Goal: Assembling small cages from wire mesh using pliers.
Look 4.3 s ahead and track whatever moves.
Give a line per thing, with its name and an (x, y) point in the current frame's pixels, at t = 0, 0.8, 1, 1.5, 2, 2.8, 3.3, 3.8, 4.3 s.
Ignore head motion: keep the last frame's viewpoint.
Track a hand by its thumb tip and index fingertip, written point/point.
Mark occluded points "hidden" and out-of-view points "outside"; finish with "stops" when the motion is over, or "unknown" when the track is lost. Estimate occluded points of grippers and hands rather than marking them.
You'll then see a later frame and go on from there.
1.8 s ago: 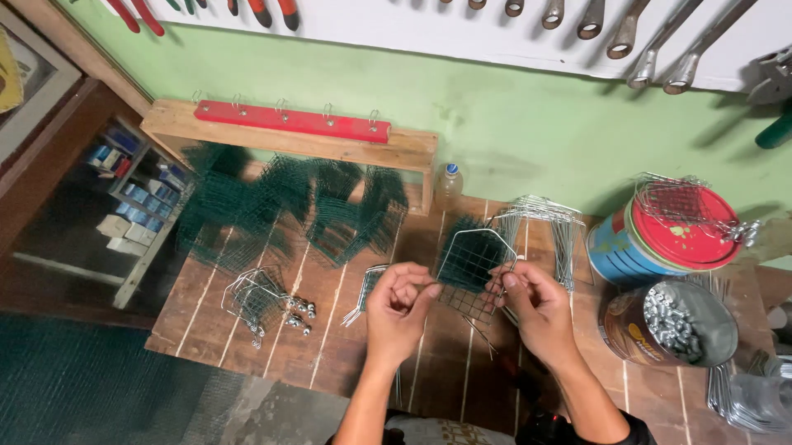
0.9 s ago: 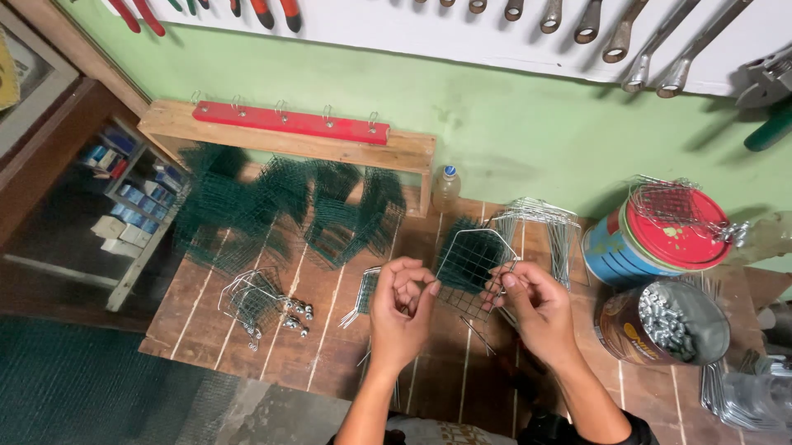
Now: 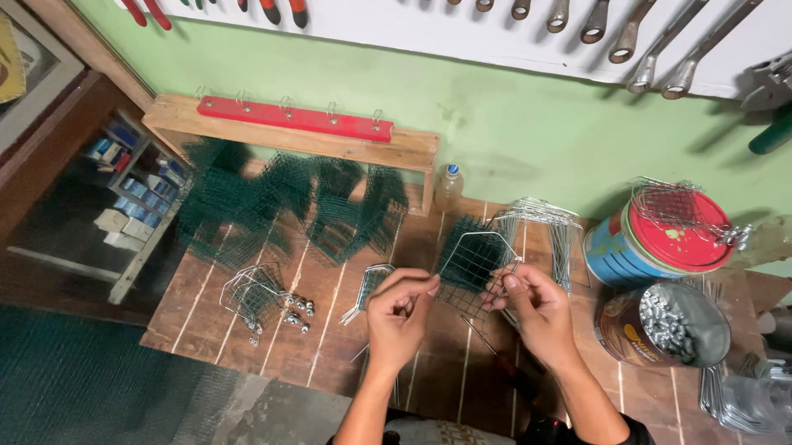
bent silver wire frame with green mesh panel: (471, 274) (466, 275) (464, 273) (459, 274) (464, 277) (461, 278) (462, 279) (458, 286) (452, 286)
left hand: (431, 288)/(436, 279) (429, 276)/(427, 277) (428, 278)/(434, 280) (424, 276)/(420, 279) (426, 278)/(425, 279) (423, 275)/(422, 265) (427, 278)/(428, 279) (428, 272)/(425, 275) (422, 268)/(419, 277)
right hand: (508, 279)/(496, 275) (493, 282)/(483, 277) (495, 277)/(485, 272) (487, 278)/(478, 271) (493, 280)/(484, 276) (493, 283)/(483, 279) (496, 284)/(489, 277) (486, 296)/(478, 293) (476, 299)/(469, 292)

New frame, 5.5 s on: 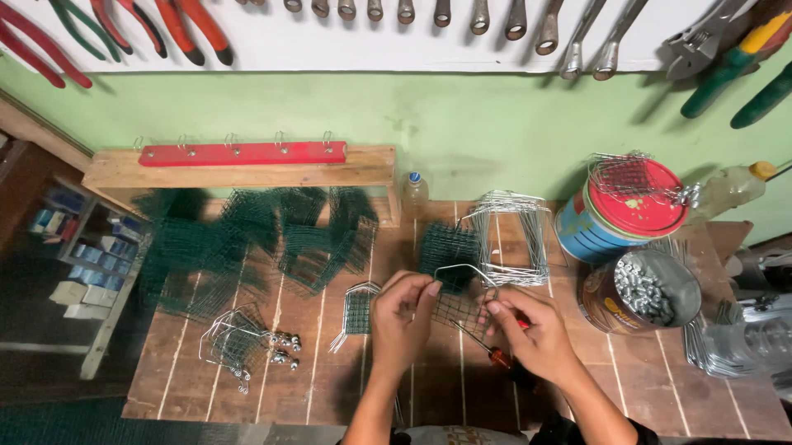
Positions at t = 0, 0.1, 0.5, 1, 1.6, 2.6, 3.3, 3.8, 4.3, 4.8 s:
bent silver wire frame with green mesh panel: (459, 299) (460, 300) (478, 297) (488, 286) (481, 289) (464, 281) (458, 273) (457, 270) (447, 266) (448, 263)
left hand: (435, 284)/(431, 284) (437, 280)/(434, 281) (451, 287)/(454, 289) (462, 281)/(468, 273) (454, 287)/(466, 277) (445, 296)/(446, 272) (435, 304)/(430, 265) (437, 308)/(433, 287) (420, 299)/(415, 283) (422, 298)/(419, 283)
right hand: (493, 307)/(482, 304) (492, 312)/(485, 313) (511, 305)/(504, 311) (516, 287)/(510, 290) (506, 285)/(507, 294) (495, 282)/(496, 287) (487, 283)/(482, 286) (489, 283)/(478, 283) (473, 309)/(472, 306) (475, 297)/(473, 296)

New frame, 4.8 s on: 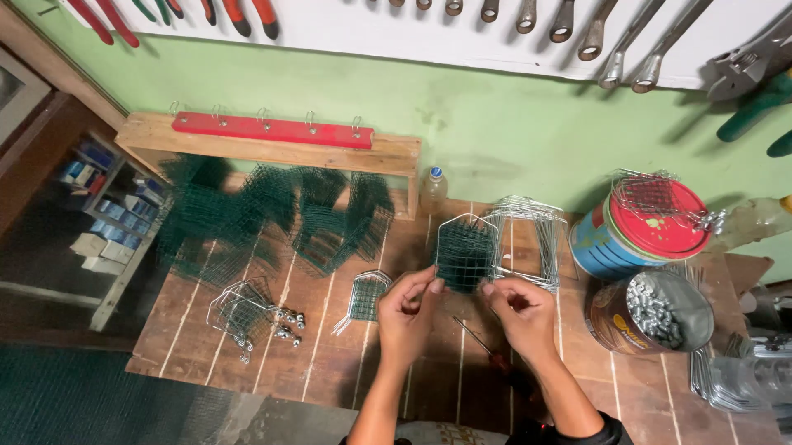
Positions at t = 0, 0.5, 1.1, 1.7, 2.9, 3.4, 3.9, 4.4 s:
bent silver wire frame with green mesh panel: (467, 253) (461, 250) (449, 251) (432, 255) (399, 258) (393, 270) (405, 274) (417, 282)
left hand: (438, 284)/(437, 269) (430, 279)/(427, 266) (413, 290)/(407, 257) (394, 297)/(384, 261) (394, 291)/(367, 272) (392, 286)/(378, 283) (385, 295)/(362, 258) (389, 300)/(371, 261)
right hand: (489, 291)/(487, 289) (483, 280)/(482, 277) (478, 278)/(469, 276) (461, 288)/(457, 282) (424, 292)/(439, 292) (421, 300)/(442, 305) (437, 289)/(444, 299) (448, 289)/(454, 301)

